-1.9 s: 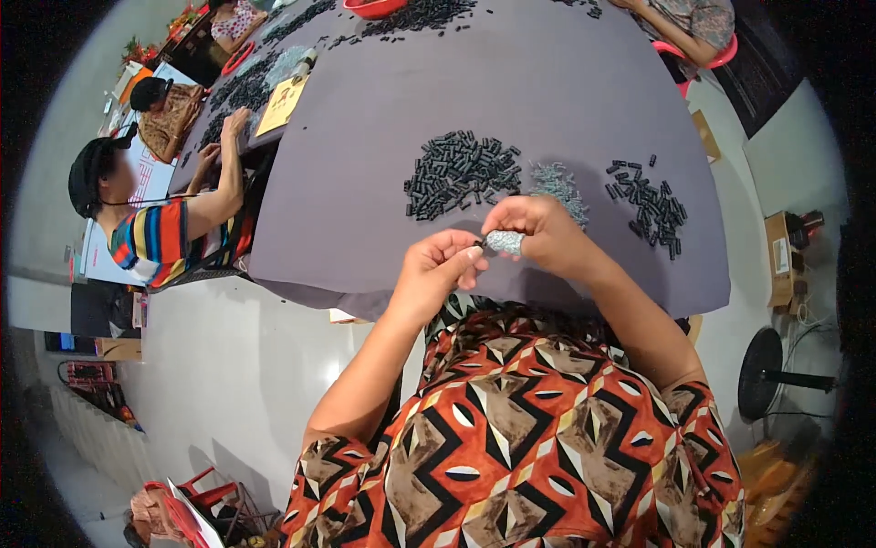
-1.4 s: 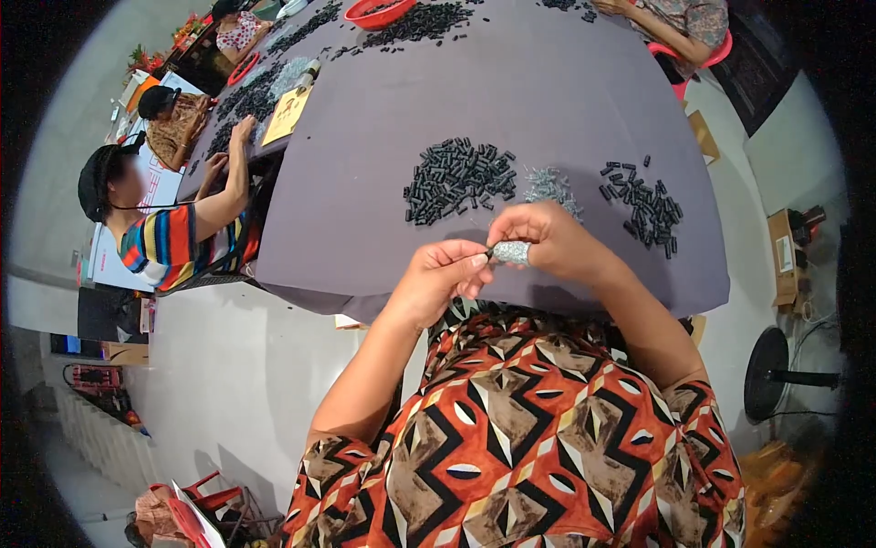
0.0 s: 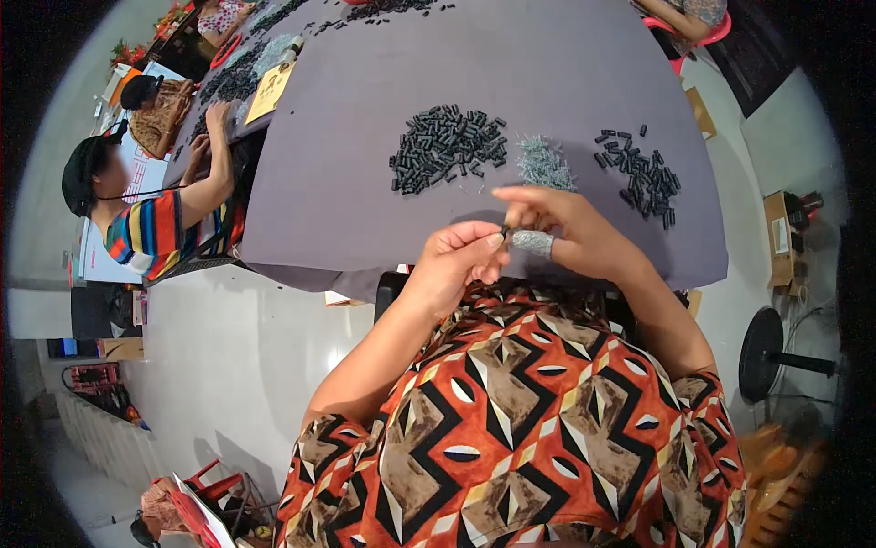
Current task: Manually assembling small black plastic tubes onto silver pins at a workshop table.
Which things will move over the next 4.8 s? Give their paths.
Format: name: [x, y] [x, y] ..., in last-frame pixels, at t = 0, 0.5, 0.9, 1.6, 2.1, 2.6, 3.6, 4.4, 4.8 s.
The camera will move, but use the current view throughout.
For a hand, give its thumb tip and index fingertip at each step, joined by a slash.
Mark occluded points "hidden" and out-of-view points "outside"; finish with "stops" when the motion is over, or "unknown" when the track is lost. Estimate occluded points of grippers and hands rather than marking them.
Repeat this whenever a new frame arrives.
small black plastic tube: [504, 233] [498, 234] [499, 247] [509, 256] [504, 249] [497, 254] hidden hidden [500, 232]
left hand: [494, 240]/[505, 239] [489, 237]/[498, 238] [492, 243]/[503, 249] [499, 246]/[516, 259] [491, 243]/[510, 250] [473, 240]/[502, 252] [487, 256]/[490, 241] [490, 252]/[505, 264] [487, 242]/[500, 241]
right hand: [522, 248]/[498, 207] [505, 251]/[509, 235] [497, 263]/[511, 242] [505, 273]/[517, 257] [504, 265]/[510, 241] [500, 266]/[495, 241] [502, 244]/[513, 233] [507, 258]/[512, 240] [496, 262]/[490, 214]

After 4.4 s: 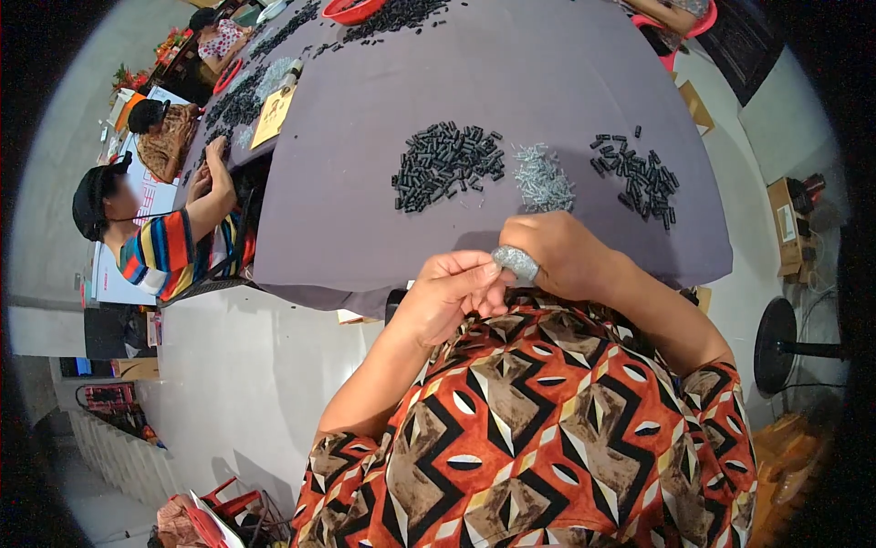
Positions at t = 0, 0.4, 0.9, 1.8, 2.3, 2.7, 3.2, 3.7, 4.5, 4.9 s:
small black plastic tube: hidden [500, 244] [497, 258] [499, 258] [501, 259] [502, 267] [600, 143] hidden hidden hidden
left hand: [490, 264]/[506, 275] [488, 254]/[501, 252] [486, 254]/[504, 257] [481, 253]/[501, 256] [481, 257]/[498, 258] [491, 258]/[507, 261] [434, 200]/[433, 193] [454, 198]/[452, 193] [446, 177]/[447, 163] [440, 204]/[414, 167]
right hand: [508, 269]/[512, 251] [497, 273]/[489, 228] [506, 270]/[490, 240] [499, 279]/[491, 242] [499, 282]/[493, 246] [496, 285]/[494, 255] [611, 168]/[605, 145] [530, 196]/[523, 183] [496, 169]/[476, 153] [485, 147]/[473, 134]

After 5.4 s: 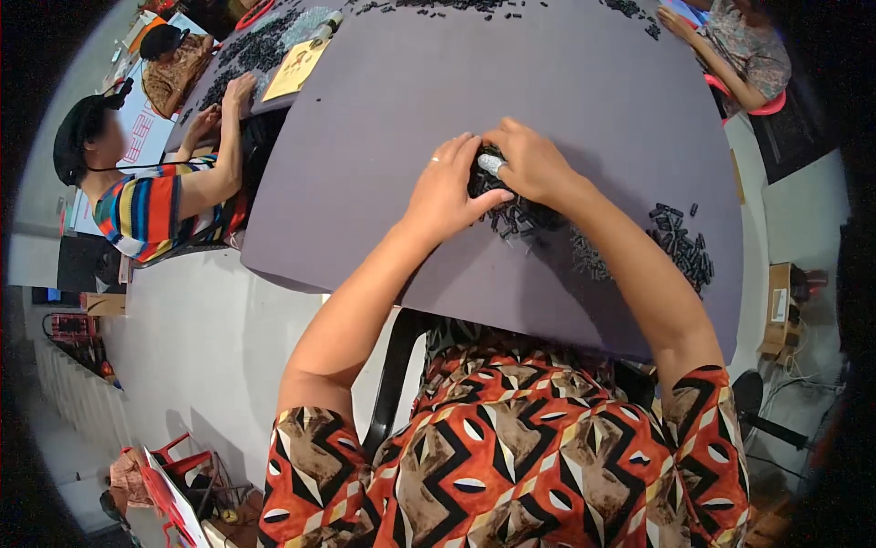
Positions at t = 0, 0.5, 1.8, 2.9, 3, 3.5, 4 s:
pile of black plastic tubes: [509, 203] [505, 209] [495, 214] stops
left hand: [503, 194]/[473, 135] [481, 176]/[459, 136] [426, 256]/[425, 238] [461, 275]/[461, 266] [463, 275]/[462, 267] [464, 278]/[463, 267] [466, 282]/[466, 271]
right hand: [501, 161]/[489, 144] [533, 149]/[517, 132] [556, 282]/[534, 259] [506, 270]/[499, 262] [521, 274]/[505, 258] [546, 280]/[536, 262] [547, 272]/[542, 262]

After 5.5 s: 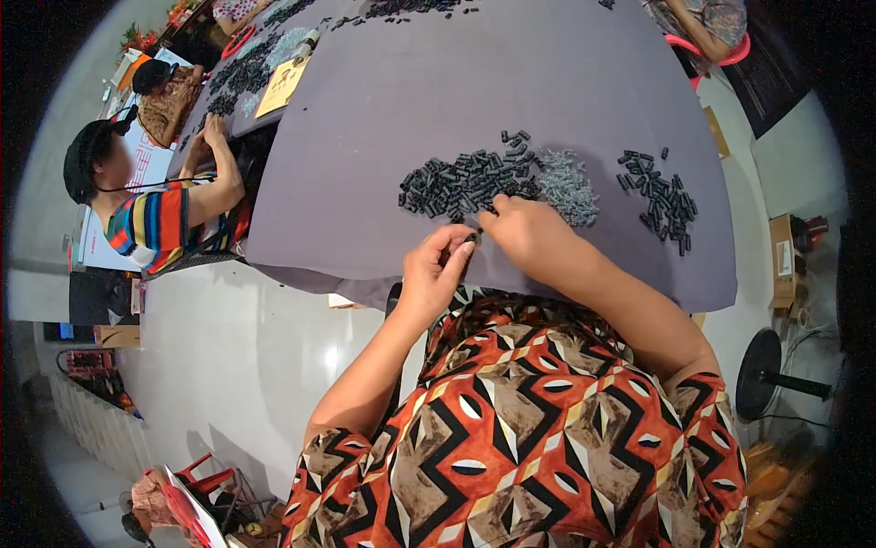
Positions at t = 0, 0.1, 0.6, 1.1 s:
small black plastic tube: [471, 238] [470, 237] [473, 239] [488, 253]
left hand: [467, 246]/[468, 235] [465, 244]/[467, 234] [468, 245]/[469, 237] [484, 261]/[493, 252]
right hand: [501, 234]/[496, 226] [496, 238]/[493, 229] [518, 239]/[507, 228] [503, 255]/[495, 246]

